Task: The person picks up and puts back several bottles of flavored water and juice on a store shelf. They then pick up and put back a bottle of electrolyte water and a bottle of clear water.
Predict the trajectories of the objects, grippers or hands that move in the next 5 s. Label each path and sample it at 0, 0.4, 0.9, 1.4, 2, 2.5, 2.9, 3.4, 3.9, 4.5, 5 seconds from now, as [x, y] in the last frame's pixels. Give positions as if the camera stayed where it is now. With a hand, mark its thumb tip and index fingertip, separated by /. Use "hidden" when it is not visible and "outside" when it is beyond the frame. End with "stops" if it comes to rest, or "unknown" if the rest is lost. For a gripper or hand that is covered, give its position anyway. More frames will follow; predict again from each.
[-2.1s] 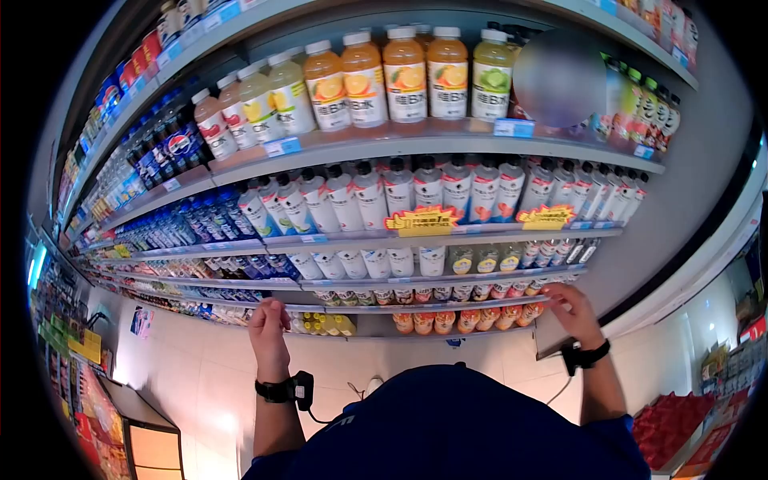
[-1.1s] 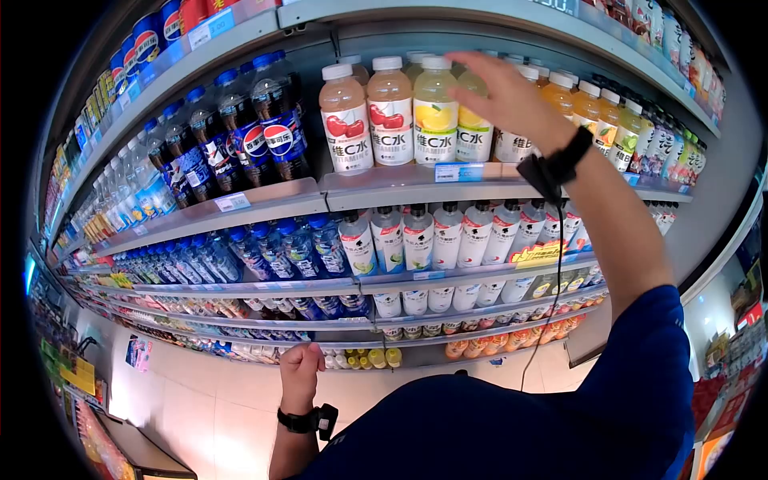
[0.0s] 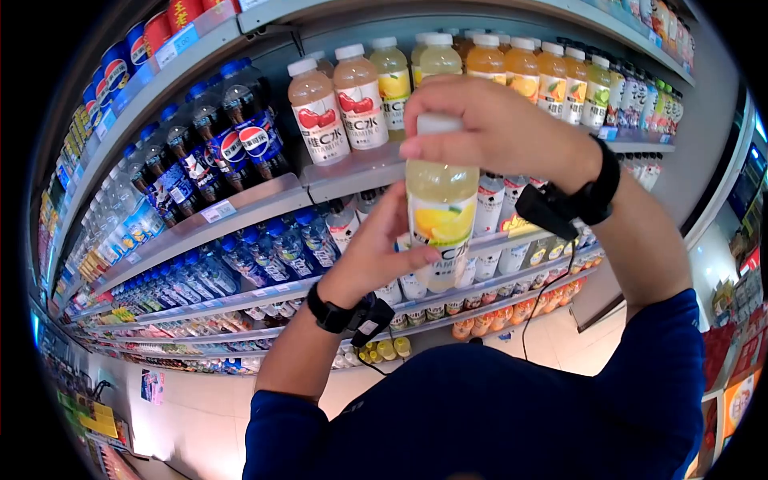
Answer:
lemon vitamin C water bottle: [442, 206] [456, 225] [450, 201] [442, 193] [449, 174] [408, 87] [404, 86] stops
lemon vitamin C water bottle: [440, 62] [440, 62] [440, 62] [440, 62] [440, 62] [440, 62] [440, 62] [440, 62] [453, 89] [478, 212] [512, 186]
left hand: [443, 251]/[420, 173] [446, 284]/[466, 233] [459, 269]/[437, 207] [460, 264]/[435, 210] [448, 228]/[406, 192] [390, 257]/[381, 265] [366, 273]/[368, 283] [360, 289]/[363, 304] [375, 279]/[378, 291] [449, 240]/[476, 200] [529, 230]/[495, 186]
right hand: [413, 151]/[423, 132] [451, 156]/[437, 148] [443, 152]/[447, 138] [449, 136]/[429, 115] [442, 122]/[482, 113] [384, 40]/[407, 19] [370, 40]/[393, 26] [396, 26]/[421, 31] [433, 47]/[453, 34] [483, 149]/[479, 128] [527, 136]/[537, 130]

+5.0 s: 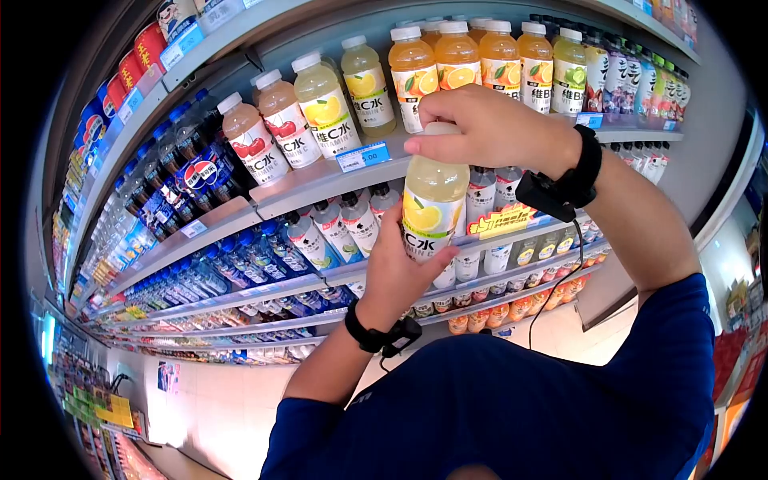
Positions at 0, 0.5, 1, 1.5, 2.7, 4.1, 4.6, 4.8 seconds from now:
lemon vitamin C water bottle: [433, 198] [469, 170] [432, 150] [355, 91] [356, 76] stops
cherry vitamin C water bottle: [252, 142] [252, 142] [252, 142] [252, 142] [252, 142] [254, 137] [230, 161] [272, 198]
left hand: [453, 248]/[412, 199] [499, 234]/[466, 194] [425, 210]/[434, 172] [335, 233]/[345, 222] [312, 231]/[323, 229] [273, 156]/[250, 143] [244, 193]/[231, 148] [267, 234]/[297, 179]
right hand: [417, 146]/[441, 135] [471, 111]/[473, 102] [410, 87]/[422, 83] [327, 57]/[351, 38] [376, 38]/[388, 29] [257, 115]/[255, 95] [230, 160]/[226, 123] [239, 150]/[233, 115]

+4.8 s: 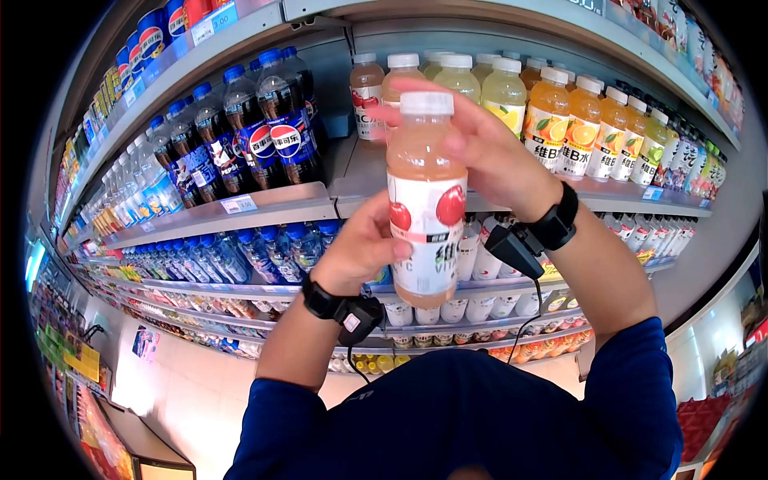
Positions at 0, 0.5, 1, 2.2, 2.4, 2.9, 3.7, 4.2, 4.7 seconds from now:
cherry vitamin C water bottle: [426, 202] [451, 217] [475, 205] [344, 104] [350, 113] [353, 120] stops
cherry vitamin C water bottle: [402, 82] [402, 82] [402, 82] [402, 82] [402, 82] [402, 82] [380, 102] [473, 193] [513, 215]
left hand: [411, 245]/[434, 187] [475, 264]/[450, 201] [497, 268]/[474, 210] [364, 152]/[338, 121] [365, 158]/[335, 123] [360, 166]/[320, 127] [359, 170]/[334, 120] [478, 272]/[451, 192] [516, 277]/[492, 218]
right hand: [436, 130]/[403, 81] [416, 176]/[438, 127] [464, 151]/[463, 139] [312, 63]/[332, 53] [321, 72]/[346, 64] [333, 70]/[356, 63] [394, 68]/[382, 42] [473, 136]/[474, 91] [524, 163]/[514, 152]

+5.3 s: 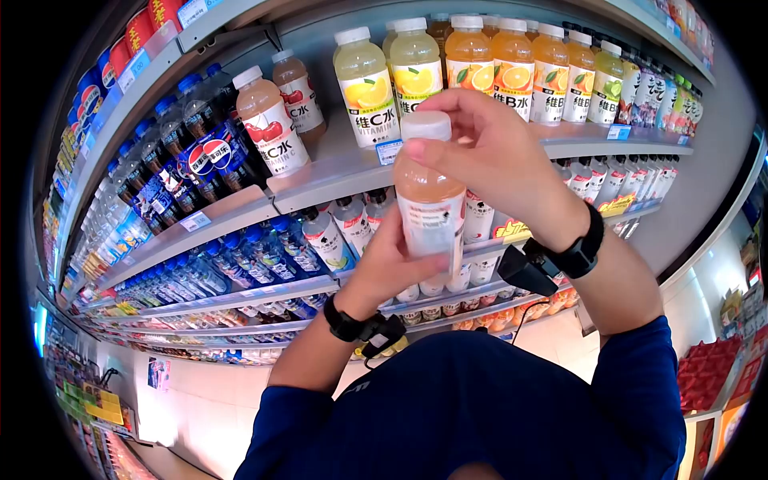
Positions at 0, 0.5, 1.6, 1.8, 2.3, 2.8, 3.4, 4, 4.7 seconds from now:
cherry vitamin C water bottle: [431, 197] [409, 218] [313, 104] stops
orange vitamin B water bottle: [469, 66] [469, 66] [469, 66] [469, 66] [469, 66] [469, 66] [469, 66] [471, 74] [563, 143]
left hand: [453, 262]/[444, 200] [399, 278]/[434, 215] [302, 223]/[304, 216] [302, 239]/[306, 238] [325, 249]/[318, 258] [451, 243]/[451, 257] [432, 213]/[435, 196] [419, 187]/[426, 172] [582, 215]/[543, 144]
right hand: [412, 147]/[406, 116] [375, 159]/[365, 140] [276, 62]/[290, 38] [276, 63]/[287, 44] [319, 122]/[303, 90] [542, 213]/[546, 182] [571, 139]/[576, 104] [452, 30]/[454, 18] [575, 83]/[563, 65]

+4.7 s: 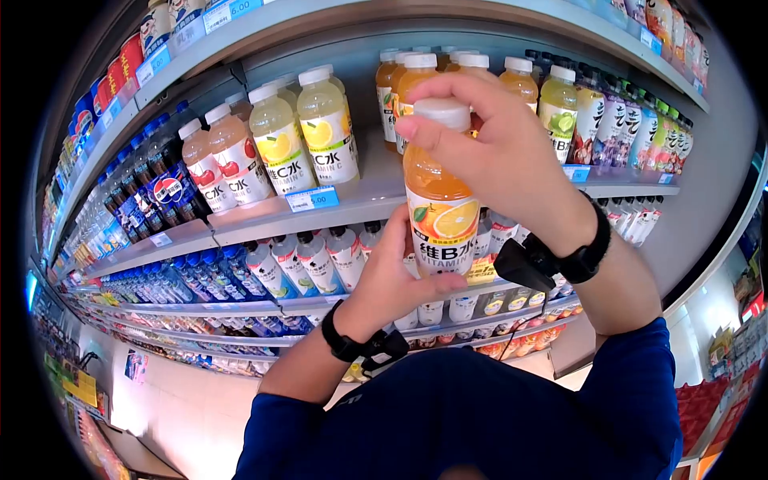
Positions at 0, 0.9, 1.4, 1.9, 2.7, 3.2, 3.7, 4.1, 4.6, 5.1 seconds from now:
orange vitamin B water bottle: [443, 198] [403, 233] [418, 242] [410, 242] [364, 115] [373, 121] stops
orange vitamin B water bottle: [418, 82] [418, 82] [418, 82] [418, 82] [418, 82] [418, 82] [405, 121] [441, 228] [444, 250] [434, 249]
left hand: [464, 280]/[431, 198] [423, 259]/[411, 207] [441, 271]/[429, 219] [393, 289]/[434, 211] [340, 230]/[332, 196] [341, 240]/[341, 217] [370, 238]/[364, 205] [420, 264]/[424, 179] [440, 283]/[442, 238] [439, 278]/[435, 222]
right hand: [403, 132]/[420, 107] [392, 191]/[400, 174] [410, 190]/[394, 171] [389, 185]/[362, 152] [340, 55]/[365, 43] [350, 69]/[391, 60] [414, 89]/[403, 57] [439, 160]/[431, 124] [424, 206]/[430, 172] [414, 229]/[434, 178]

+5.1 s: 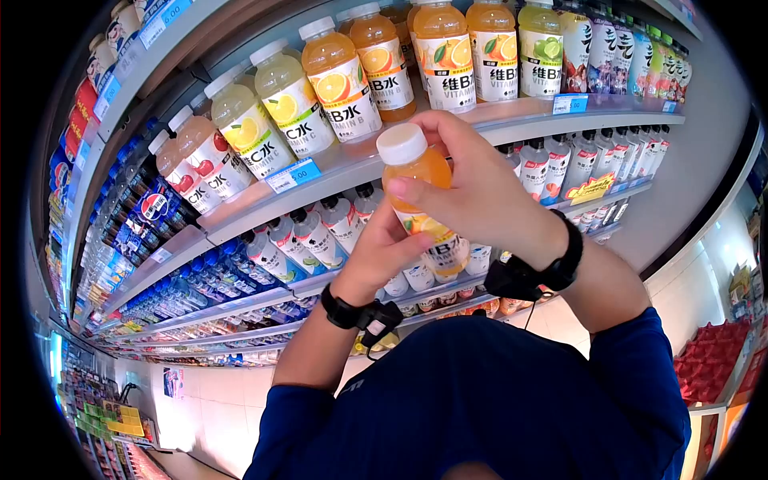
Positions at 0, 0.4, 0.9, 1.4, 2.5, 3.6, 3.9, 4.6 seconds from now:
orange vitamin B water bottle: [424, 204] [425, 224] [421, 149] [382, 50] [392, 65] stops
orange vitamin B water bottle: [444, 52] [444, 52] [444, 52] [444, 52] [450, 45] [553, 210] [548, 199] [581, 190]
left hand: [434, 235]/[423, 174] [414, 240]/[447, 196] [446, 192]/[413, 130] [365, 114]/[326, 69] [407, 195]/[409, 167] [549, 204]/[572, 185] [577, 195]/[546, 166] [590, 189]/[576, 162]
right hand: [393, 185]/[409, 125] [401, 153]/[386, 143] [390, 115]/[406, 84] [343, 6]/outside [442, 20]/outside [553, 138]/[526, 133] [537, 157]/[542, 136] [584, 128]/[557, 114]

